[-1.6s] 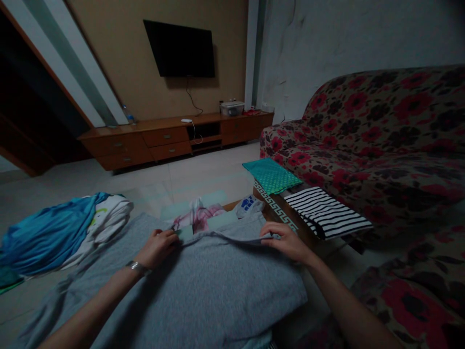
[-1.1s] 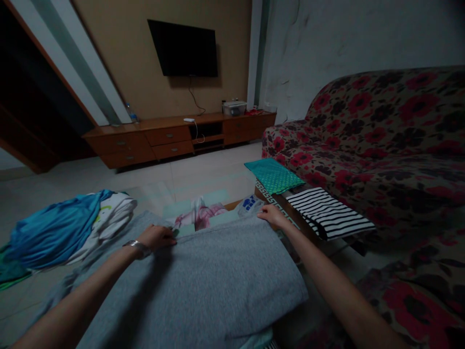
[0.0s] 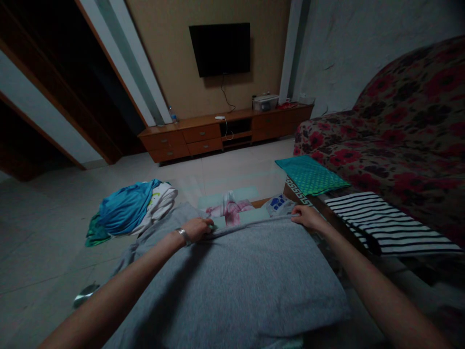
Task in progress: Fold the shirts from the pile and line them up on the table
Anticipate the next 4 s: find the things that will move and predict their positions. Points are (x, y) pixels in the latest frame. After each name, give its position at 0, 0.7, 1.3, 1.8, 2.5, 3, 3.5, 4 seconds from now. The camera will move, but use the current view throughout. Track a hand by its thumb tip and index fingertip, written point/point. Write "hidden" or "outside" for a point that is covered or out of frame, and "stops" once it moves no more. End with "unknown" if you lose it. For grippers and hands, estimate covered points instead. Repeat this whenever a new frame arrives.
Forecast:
gray T-shirt: (225, 279) (223, 266) (217, 232) (214, 236) (231, 255) (228, 261) (219, 278) (207, 280)
right hand: (293, 220)/(293, 217) (309, 200)/(305, 197) (269, 183)/(266, 180) (296, 200)/(300, 196) (317, 231)/(319, 224) (323, 237)/(332, 235) (322, 260)/(318, 243) (130, 314)/(120, 315)

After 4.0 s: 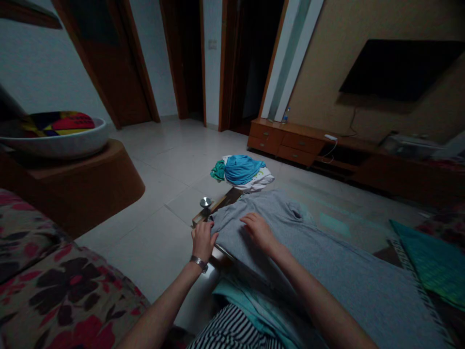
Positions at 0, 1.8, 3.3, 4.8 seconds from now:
gray T-shirt: (298, 252) (285, 245) (304, 262) (301, 258)
left hand: (216, 233)/(214, 225) (204, 230)/(203, 216) (261, 216)/(263, 212) (265, 223)/(273, 221)
right hand: (245, 226)/(238, 222) (208, 216)/(208, 213) (322, 211)/(319, 212) (275, 254)/(273, 255)

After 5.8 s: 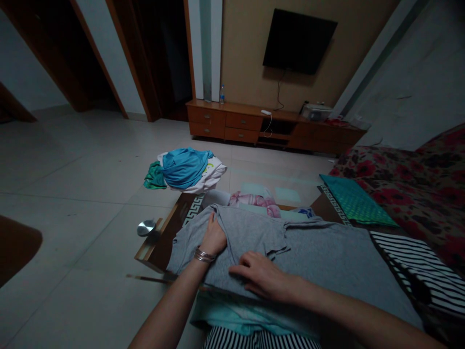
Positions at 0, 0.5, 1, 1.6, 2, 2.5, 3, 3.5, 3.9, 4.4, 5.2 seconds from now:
gray T-shirt: (275, 258) (268, 260) (270, 253) (270, 253) (268, 252) (266, 251) (261, 250) (258, 236) (262, 233) (265, 235) (269, 235)
left hand: (229, 229)/(235, 224) (233, 228)/(235, 216) (235, 224)/(233, 211) (235, 223)/(234, 211) (236, 223)/(234, 211) (235, 223)/(233, 210) (233, 224)/(231, 209) (222, 225)/(218, 210) (233, 216)/(229, 205) (269, 219)/(264, 204) (267, 217)/(264, 203)
right hand: (244, 286)/(235, 277) (263, 215)/(259, 215) (269, 171)/(268, 172) (262, 205)/(259, 205) (276, 195)/(272, 191) (275, 195)/(278, 192) (253, 185)/(259, 180) (256, 174)/(256, 173) (344, 213)/(338, 211) (353, 212)/(351, 213) (327, 241)/(325, 228)

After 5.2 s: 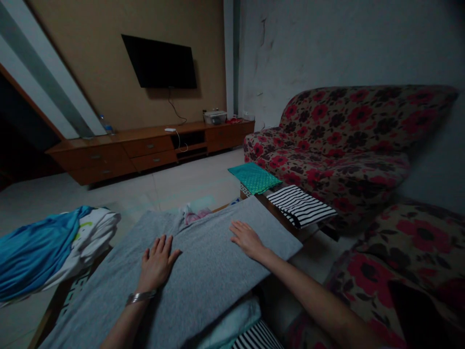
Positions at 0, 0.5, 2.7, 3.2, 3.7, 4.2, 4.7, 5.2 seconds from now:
gray T-shirt: (182, 271) (188, 280) (197, 285) (197, 286) (199, 288) (190, 293) (199, 275) (192, 278)
left hand: (177, 252)/(171, 238) (164, 257)/(167, 246) (85, 313)/(83, 296) (83, 323)/(86, 296) (114, 327)/(115, 306) outside/(150, 336) (203, 260)/(199, 243) (203, 259)/(198, 242)
right hand: (234, 237)/(232, 225) (214, 217)/(211, 212) unknown

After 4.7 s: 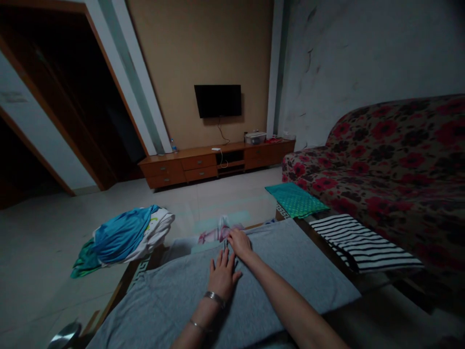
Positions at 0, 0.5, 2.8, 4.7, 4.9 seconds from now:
gray T-shirt: (232, 286) (226, 286) (226, 298) (272, 276) (265, 279)
left hand: (238, 272)/(235, 254) (238, 270)/(235, 252) (109, 321)/(108, 305) (312, 189)/(309, 188) (295, 180)/(292, 179)
right hand: (229, 238)/(228, 238) (242, 242)/(237, 235) (311, 264)/(305, 256) (384, 276)/(379, 257) (364, 271)/(357, 246)

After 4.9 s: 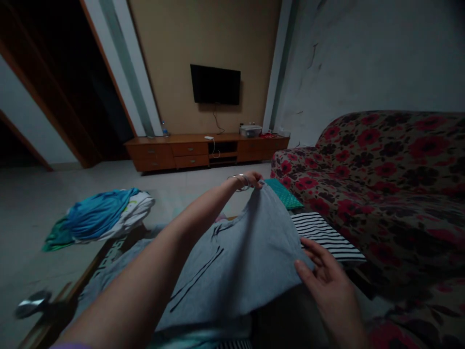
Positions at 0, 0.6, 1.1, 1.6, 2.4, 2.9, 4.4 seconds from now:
gray T-shirt: (222, 264) (146, 285) (136, 295) (138, 295) (162, 285) (152, 288) (156, 287)
left hand: (267, 178)/(266, 177) (150, 202)/(151, 200) unknown
right hand: (296, 261)/(300, 241) (69, 331)/(57, 306) outside/(22, 345) outside (203, 227)/(201, 226) (190, 207)/(192, 216) unknown

